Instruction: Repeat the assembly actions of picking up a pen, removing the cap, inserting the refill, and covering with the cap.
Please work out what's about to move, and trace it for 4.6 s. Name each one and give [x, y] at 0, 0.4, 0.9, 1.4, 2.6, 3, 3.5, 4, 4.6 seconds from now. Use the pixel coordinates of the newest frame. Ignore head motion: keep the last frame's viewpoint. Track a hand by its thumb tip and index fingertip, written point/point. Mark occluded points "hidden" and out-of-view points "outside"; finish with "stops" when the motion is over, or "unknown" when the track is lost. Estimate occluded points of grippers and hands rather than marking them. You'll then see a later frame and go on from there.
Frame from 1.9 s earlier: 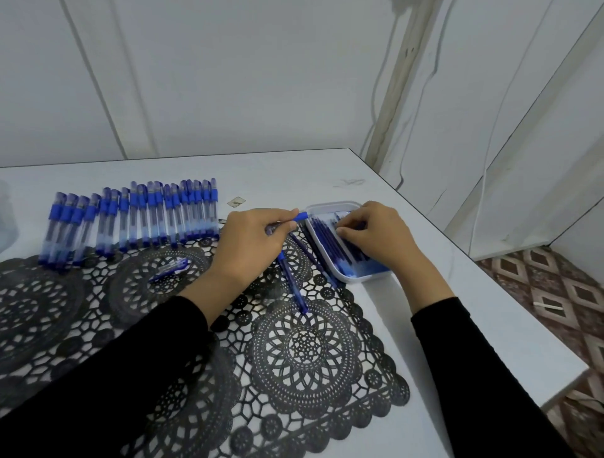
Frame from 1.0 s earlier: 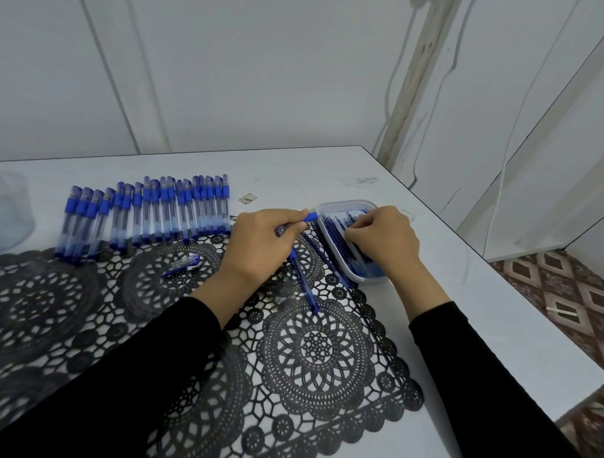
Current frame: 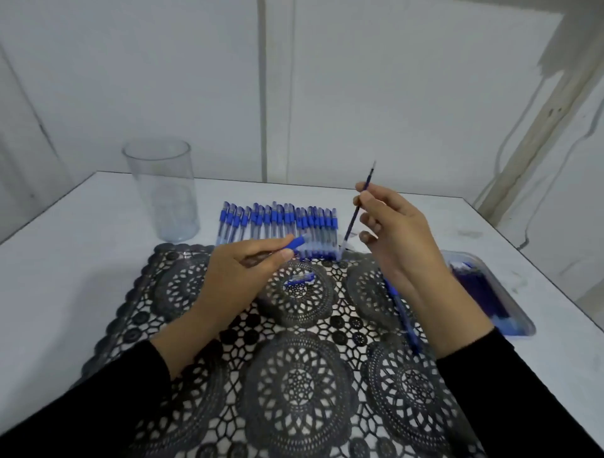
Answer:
clear pen with blue grip: [266, 253] [244, 265] [245, 265] [243, 261] [247, 273] [249, 275] stops
blue ink refill: [359, 206] [327, 218] [327, 222] [296, 238] hidden hidden hidden hidden hidden
left hand: [288, 255]/[290, 233] [269, 264]/[271, 243] [269, 265]/[271, 245] [265, 259]/[264, 240] [269, 271]/[272, 253] [272, 275]/[274, 256] stops
right hand: [359, 198]/[355, 188] [341, 207]/[342, 204] [343, 212]/[346, 209] [313, 236]/[314, 231] [317, 258]/[315, 256] [310, 264]/[305, 259] [298, 263]/[300, 272] [301, 268]/[299, 261] [299, 272]/[298, 267]

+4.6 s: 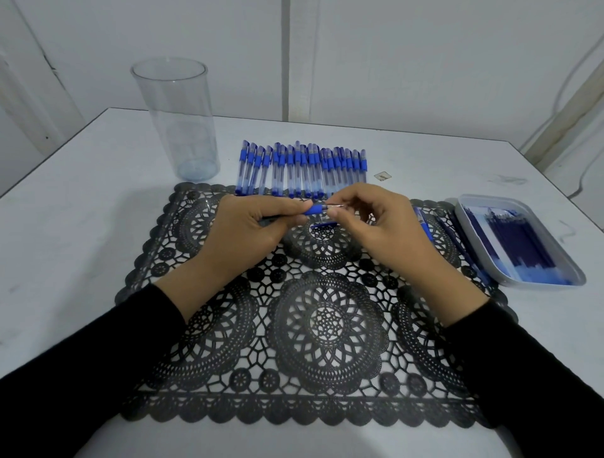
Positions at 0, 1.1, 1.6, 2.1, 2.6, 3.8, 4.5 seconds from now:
clear pen with blue grip: [277, 216] [273, 215] [282, 214] [361, 201] [420, 245] [415, 245] [415, 245]
clear pen cap with blue clip: [325, 225] [335, 205] [335, 202] [384, 153] [409, 196] [398, 221] [398, 221]
clear pen with blue grip: [363, 173] [363, 173] [363, 173] [363, 173] [363, 173] [363, 173] [377, 174]
left hand: [301, 215]/[303, 192] [293, 216]/[297, 195] [302, 213]/[306, 192] [321, 187]/[332, 169] [355, 200]/[350, 170] [353, 181]/[349, 157] [347, 181]/[344, 155]
right hand: [329, 211]/[328, 207] [336, 211]/[332, 205] [331, 208]/[327, 200] [382, 158]/[383, 145] [409, 193]/[402, 180] [374, 169]/[375, 163] [380, 173]/[373, 164]

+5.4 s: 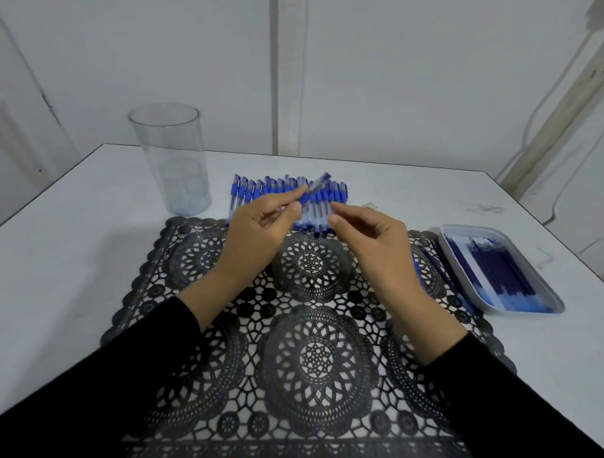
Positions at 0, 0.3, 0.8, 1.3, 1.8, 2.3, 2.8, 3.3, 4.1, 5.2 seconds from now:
clear pen with blue grip: [291, 204] [274, 248] [276, 251] [265, 247] [259, 238] [261, 239] [271, 249] [271, 248] [271, 250] [259, 244]
clear pen cap with blue clip: [321, 181] [326, 240] [329, 246] [329, 239] [316, 259] [314, 253] stops
small silver pen tip cone: hidden hidden hidden [306, 240] [302, 228] [306, 230] [318, 239] [318, 240] [317, 244] [321, 258]
left hand: [295, 207]/[300, 185] [298, 244]/[304, 228] [297, 249]/[301, 232] [284, 244]/[288, 229] [281, 234]/[282, 218] [284, 234]/[286, 218] [296, 243]/[299, 228] [296, 244]/[297, 228] [294, 246]/[297, 231] [283, 240]/[284, 223]
right hand: [332, 219]/[332, 205] [315, 237]/[314, 232] [322, 242]/[319, 241] [329, 239]/[327, 238] [324, 250]/[321, 252] [318, 253]/[313, 245] [317, 234]/[314, 244] [317, 242]/[320, 234] [320, 246]/[318, 244] [314, 261]/[318, 259]

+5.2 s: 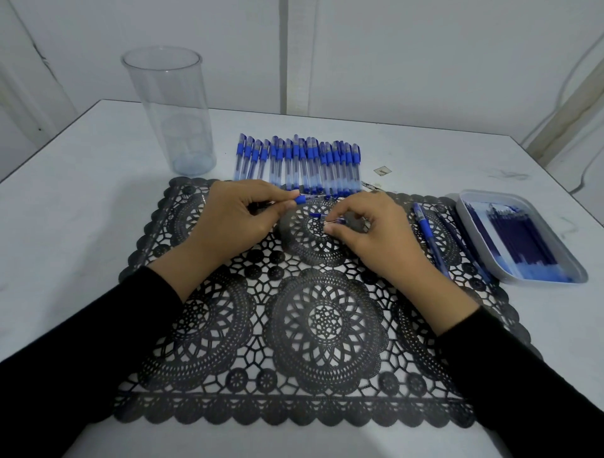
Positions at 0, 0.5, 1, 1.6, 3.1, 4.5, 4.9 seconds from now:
clear pen with blue grip: [267, 204] [269, 208] [277, 208] [266, 197] [396, 200] [421, 211] [421, 212]
blue ink refill: hidden hidden [326, 201] [360, 170] [455, 243] hidden hidden
left hand: [292, 201]/[293, 183] [295, 204]/[296, 188] [304, 205]/[306, 187] [291, 193]/[294, 177] [414, 195]/[419, 182] [441, 209]/[447, 194] [441, 208]/[449, 194]
right hand: [324, 225]/[329, 222] [326, 227]/[323, 219] [325, 213]/[325, 199] [389, 168]/[392, 163] [451, 205]/[448, 206] [491, 223]/[489, 229] [495, 226]/[492, 236]

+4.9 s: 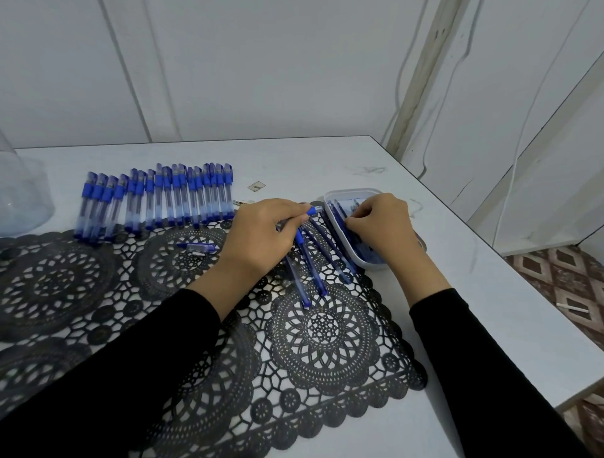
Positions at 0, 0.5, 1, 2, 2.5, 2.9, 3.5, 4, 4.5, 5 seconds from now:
clear pen with blue grip: [286, 222] [267, 207] [184, 225] [137, 230] [101, 257] [103, 258] [111, 264] [116, 266] [121, 269] [121, 269]
small silver pen tip cone: hidden hidden hidden hidden [203, 252] [190, 233] [173, 241] [177, 245] [179, 248] [178, 250]
blue ink refill: [353, 231] [346, 164] [280, 164] [186, 201] hidden hidden hidden hidden hidden hidden
left hand: [302, 214]/[306, 201] [285, 201]/[287, 183] [213, 218]/[214, 195] [164, 221]/[164, 200] [133, 245]/[132, 224] [135, 246]/[133, 226] [143, 254]/[143, 230] [150, 256]/[151, 232] [153, 259]/[155, 236] [153, 261]/[153, 238]
right hand: [357, 220]/[357, 228] [348, 165]/[344, 163] [291, 157]/[286, 152] [205, 227]/[198, 209] [201, 255]/[201, 247] [197, 234]/[195, 233] [180, 240]/[174, 237] [174, 236]/[187, 251] [176, 242]/[187, 255] [178, 249]/[180, 250]

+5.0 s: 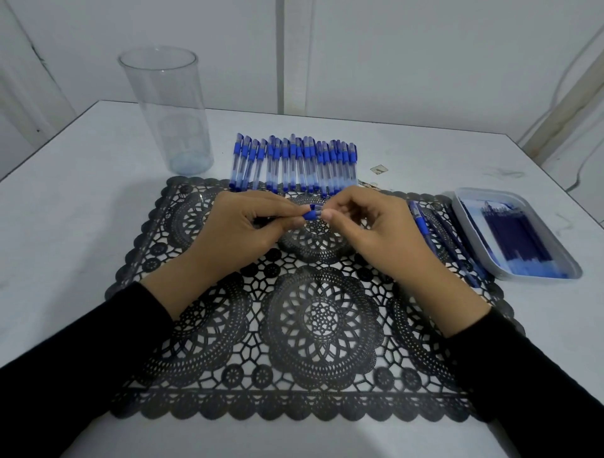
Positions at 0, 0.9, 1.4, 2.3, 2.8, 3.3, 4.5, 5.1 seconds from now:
clear pen with blue grip: [274, 219] [263, 209] [267, 212] [279, 200] [396, 196] [397, 256] [397, 257] hidden
clear pen cap with blue clip: hidden [322, 204] [335, 199] [335, 181] [409, 141] [379, 209] [379, 215] hidden
small silver pen tip cone: [323, 213] [310, 200] [315, 204] hidden hidden hidden hidden hidden
clear pen with blue grip: [353, 167] [353, 167] [353, 167] [353, 167] [353, 167] [353, 167] [361, 169] [334, 163]
left hand: [300, 218]/[303, 198] [288, 205]/[291, 187] [292, 212]/[292, 192] [306, 199]/[305, 184] [326, 192]/[332, 171] [338, 194]/[331, 163] [330, 172]/[327, 147] [317, 150]/[315, 129]
right hand: [324, 213]/[324, 214] [339, 209]/[334, 203] [342, 200]/[336, 188] [340, 187]/[338, 168] [414, 129]/[411, 127] [375, 199]/[374, 201] [357, 164]/[354, 160] [334, 165]/[335, 150]

